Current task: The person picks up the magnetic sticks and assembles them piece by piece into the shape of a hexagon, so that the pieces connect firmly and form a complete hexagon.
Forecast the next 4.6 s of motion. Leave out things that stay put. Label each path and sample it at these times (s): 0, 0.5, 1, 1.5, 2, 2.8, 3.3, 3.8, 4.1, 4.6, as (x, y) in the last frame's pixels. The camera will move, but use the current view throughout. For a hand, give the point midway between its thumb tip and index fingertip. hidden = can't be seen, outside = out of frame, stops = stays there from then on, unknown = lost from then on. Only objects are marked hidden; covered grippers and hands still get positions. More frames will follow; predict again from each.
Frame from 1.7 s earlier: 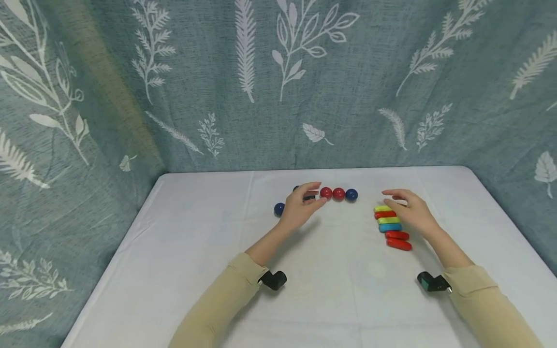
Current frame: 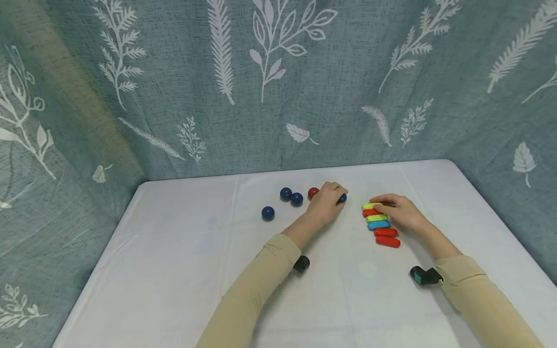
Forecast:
dark blue magnetic ball: (341, 198) (343, 204) (333, 228) (307, 249) (283, 265) stops
yellow-green magnetic stick: (372, 206) (372, 206) (372, 206) (372, 206) (372, 206) (368, 204) (351, 206) (327, 232) (314, 249) (303, 257)
left hand: (332, 197) (334, 203) (323, 224) (299, 244) (275, 260) stops
right hand: (359, 202) (358, 203) (358, 203) (358, 203) (358, 203) (353, 204) (338, 205) (314, 231) (300, 247) (289, 255)

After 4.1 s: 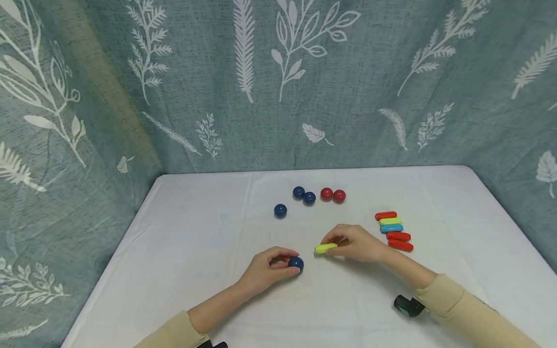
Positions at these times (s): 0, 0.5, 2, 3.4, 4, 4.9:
yellow-green magnetic stick: (326, 248) (315, 256) (313, 258) (313, 257) stops
red magnetic ball: (339, 196) (339, 196) (339, 196) (331, 246) stops
left hand: (287, 259) (287, 259) (286, 259) (286, 259) (286, 258) (312, 251)
right hand: (312, 246) (301, 253) (325, 194) (316, 245) (315, 247) (329, 233)

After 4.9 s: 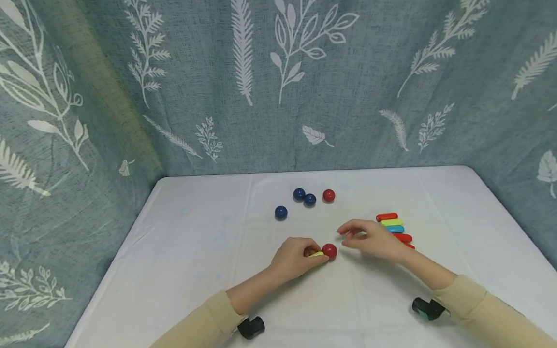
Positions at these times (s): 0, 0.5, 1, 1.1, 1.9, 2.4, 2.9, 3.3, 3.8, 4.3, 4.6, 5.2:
red magnetic ball: (330, 251) (326, 252) (327, 253) (327, 252) (326, 253) (320, 253) (313, 253) (311, 254) (306, 254) (299, 251) stops
red magnetic stick: (386, 217) (384, 218) (377, 211) (370, 214) (345, 246) (337, 250) (329, 251) (328, 252) (323, 252) (316, 249) stops
red magnetic ball: (329, 196) (329, 196) (329, 196) (329, 196) (329, 196) (329, 196) (329, 196) (328, 197) (329, 214) (336, 239) (334, 241) (332, 242)
left hand: (312, 254) (309, 254) (309, 253) (309, 253) (309, 254) (312, 249) (310, 251) (309, 252) (304, 251) (297, 250) stops
right hand: (330, 235) (372, 213) (359, 211) (353, 214) (328, 245) (321, 248) (318, 214) (314, 194) (316, 212) (323, 236) (321, 238) (319, 239)

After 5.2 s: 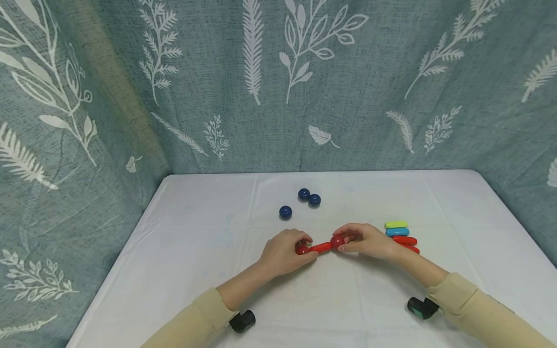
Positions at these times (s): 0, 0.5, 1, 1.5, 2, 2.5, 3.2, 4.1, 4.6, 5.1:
dark blue magnetic ball: hidden (267, 268) (260, 268) (260, 268) (260, 268) (259, 269) (244, 272) stops
red magnetic ball: (302, 249) hidden hidden hidden hidden hidden (276, 256) hidden hidden hidden
red magnetic ball: (338, 242) (337, 241) (331, 243) (331, 243) (331, 244) (329, 244) (317, 246) stops
yellow-green magnetic stick: (396, 224) (396, 224) (394, 224) (386, 218) (353, 237) (347, 241) (333, 246) stops
dark blue magnetic ball: (314, 200) (314, 200) (314, 200) (314, 200) (314, 200) (314, 200) (314, 200) (315, 201) (339, 221) (352, 239)
left hand: (305, 247) (325, 242) (319, 243) (318, 243) (318, 243) stops
right hand: (324, 239) (326, 238) (374, 219) (369, 219) (338, 235) (331, 239) (320, 232) (302, 200) (324, 218) (337, 237)

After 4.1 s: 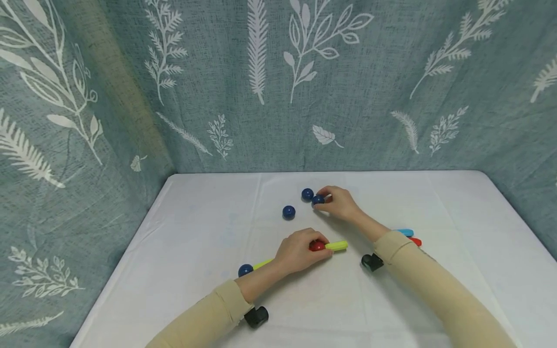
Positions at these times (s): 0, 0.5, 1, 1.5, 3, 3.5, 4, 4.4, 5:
dark blue magnetic ball: (245, 272) (246, 271) (246, 271) (246, 271) (246, 271) (236, 275) (228, 275) (223, 276) (218, 279)
yellow-green magnetic stick: (263, 264) (262, 264) (263, 263) (262, 264) (264, 265) (254, 267) (246, 268) (242, 270) (237, 272)
red magnetic ball: hidden hidden hidden hidden (282, 258) (272, 260) (265, 260) (261, 262) (256, 264)
red magnetic stick: hidden hidden hidden hidden (298, 252) (287, 256) (279, 257) (275, 257) (270, 260)
yellow-green magnetic stick: (337, 246) (337, 246) (336, 245) (337, 246) (342, 247) (332, 248) (324, 249) (321, 250) (316, 250)
dark blue magnetic ball: (319, 201) (343, 222) (356, 240) (354, 242) (355, 246) (345, 246) (338, 247) (335, 248) (330, 248)
light blue magnetic stick: (405, 233) (405, 233) (405, 233) (405, 233) (405, 233) (400, 233) (398, 231) (365, 239) (347, 246)
left hand: (318, 246) (318, 246) (318, 246) (318, 246) (343, 243) (335, 243) (328, 246) (324, 246) (319, 247)
right hand: (305, 200) (328, 218) (341, 237) (339, 239) (351, 239) (379, 227) (375, 229) (347, 236) (328, 244)

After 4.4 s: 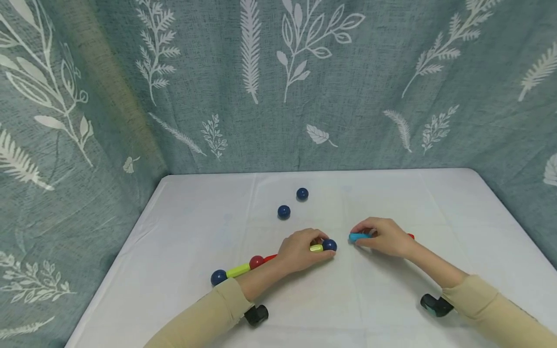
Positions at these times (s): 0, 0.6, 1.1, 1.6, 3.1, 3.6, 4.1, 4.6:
dark blue magnetic ball: (218, 277) (214, 281) (210, 282) (201, 287) (194, 289) (195, 289) (198, 288) (230, 283)
yellow-green magnetic stick: (238, 271) (233, 273) (229, 274) (220, 278) (214, 281) (214, 281) (212, 279) (245, 260)
red magnetic ball: (257, 262) (252, 264) (248, 265) (239, 270) (233, 271) (234, 271) (247, 260) (258, 250)
red magnetic stick: (271, 257) (266, 259) (260, 260) (258, 264) (252, 264) (252, 264) (263, 253) (275, 243)
red magnetic ball: hidden hidden hidden (276, 256) (270, 256) (270, 256) (281, 245) (291, 235)
yellow-green magnetic stick: (316, 248) (311, 249) (308, 250) hidden hidden hidden (294, 249) (307, 229)
dark blue magnetic ball: (330, 246) (325, 247) (321, 249) (314, 247) (308, 245) (308, 245) (309, 246) (322, 224)
light blue magnetic stick: (359, 237) (342, 244) (339, 245) (332, 246) (325, 245) (326, 244) (327, 242) (339, 224)
dark blue magnetic ball: (302, 194) (302, 194) (302, 194) (302, 194) (328, 220) (342, 239) (343, 237) (356, 221)
left hand: (320, 245) (315, 246) (313, 246) (318, 246) (312, 245) (312, 245) (290, 246) (239, 264)
right hand: (342, 235) (324, 243) (328, 243) (323, 242) (314, 220) (325, 240) (319, 240) (331, 224)

